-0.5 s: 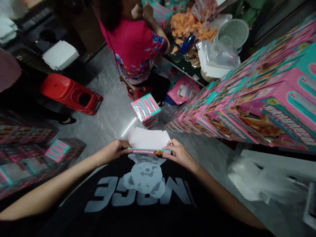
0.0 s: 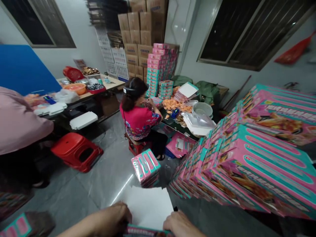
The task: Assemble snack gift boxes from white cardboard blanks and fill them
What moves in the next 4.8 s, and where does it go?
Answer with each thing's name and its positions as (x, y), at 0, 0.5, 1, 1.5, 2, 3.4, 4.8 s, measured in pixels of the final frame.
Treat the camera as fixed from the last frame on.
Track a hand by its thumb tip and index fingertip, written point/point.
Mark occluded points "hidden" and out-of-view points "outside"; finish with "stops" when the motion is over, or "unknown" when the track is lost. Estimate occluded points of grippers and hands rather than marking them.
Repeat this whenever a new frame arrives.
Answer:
pink and teal box blank with white inside: (147, 211) (143, 215) (136, 154) (149, 149) (155, 165) (138, 171) (133, 169)
left hand: (123, 231)/(124, 232) (124, 224)/(125, 218) (111, 174)/(109, 172) (124, 175)/(120, 177) (132, 182)/(129, 181) (130, 181)/(128, 178) (120, 178)/(122, 178)
right hand: (166, 236)/outside outside/(159, 236) (133, 192)/(133, 192) (142, 188)/(144, 192) (166, 192)/(165, 178) (154, 193)/(151, 184) (141, 234)/(134, 191)

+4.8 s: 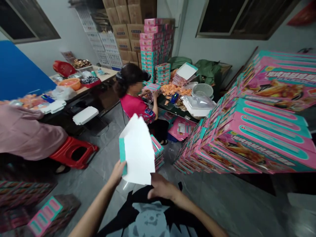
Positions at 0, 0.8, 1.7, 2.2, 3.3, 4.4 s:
pink and teal box blank with white inside: (137, 151) (149, 150) (149, 181) (152, 183) (147, 172) (149, 181)
left hand: (127, 160)/(128, 160) (123, 171)/(120, 156) (132, 178)/(127, 189) (131, 187)/(133, 189) (135, 189)/(128, 196) (135, 192)/(134, 193)
right hand: (148, 195)/(139, 167) (169, 153)/(171, 143) (167, 171)/(172, 176) (169, 183)/(170, 185) (163, 185)/(162, 186) (162, 185)/(160, 183)

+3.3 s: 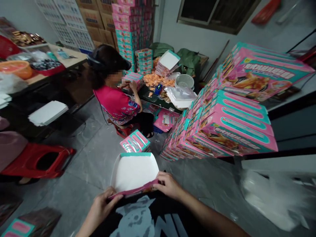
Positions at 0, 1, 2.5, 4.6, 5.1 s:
pink and teal box blank with white inside: (134, 174) (137, 183) (123, 161) (121, 169) (124, 166)
left hand: (121, 196)/(115, 204) (123, 198)/(121, 199) (113, 182)/(109, 178) (117, 175)/(114, 174) unknown
right hand: (152, 184)/(151, 186) (150, 184)/(148, 182) (138, 183)/(141, 183) (143, 177)/(136, 167) (144, 174)/(138, 167)

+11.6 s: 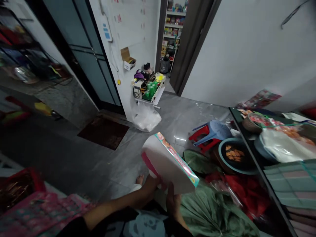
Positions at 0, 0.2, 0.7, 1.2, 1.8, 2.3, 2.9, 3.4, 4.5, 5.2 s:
pink and teal box blank with white inside: (168, 163) (179, 138) (196, 104) (201, 86) (227, 83) (255, 84) (290, 93) (297, 87) outside outside
left hand: (164, 178)/(163, 177) (170, 152)/(169, 153) (183, 107)/(180, 108) (188, 90)/(187, 90) (216, 82)/(214, 84) (238, 81)/(234, 84) (263, 86)/(259, 91) (283, 89)/(275, 93) (315, 104)/(307, 108) outside
right hand: (170, 179)/(171, 169) (175, 158)/(178, 153) (198, 121)/(201, 120) (205, 96)/(205, 98) (224, 92)/(227, 94) (247, 92)/(248, 96) (274, 97)/(275, 102) (283, 94)/(284, 100) outside outside

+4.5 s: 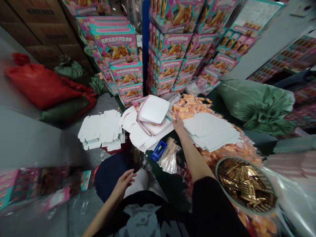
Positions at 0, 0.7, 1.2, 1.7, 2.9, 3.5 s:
flat white cardboard blank: (210, 130) (210, 130) (210, 130) (210, 130) (201, 126) (204, 136)
left hand: (133, 172)/(134, 169) (133, 118)/(139, 113) (137, 114)/(144, 113) unknown
right hand: (174, 119)/(175, 115) (158, 123)/(158, 125) (160, 125)/(160, 127) (181, 115)/(182, 109) (197, 134)/(195, 134) (219, 161)/(218, 159)

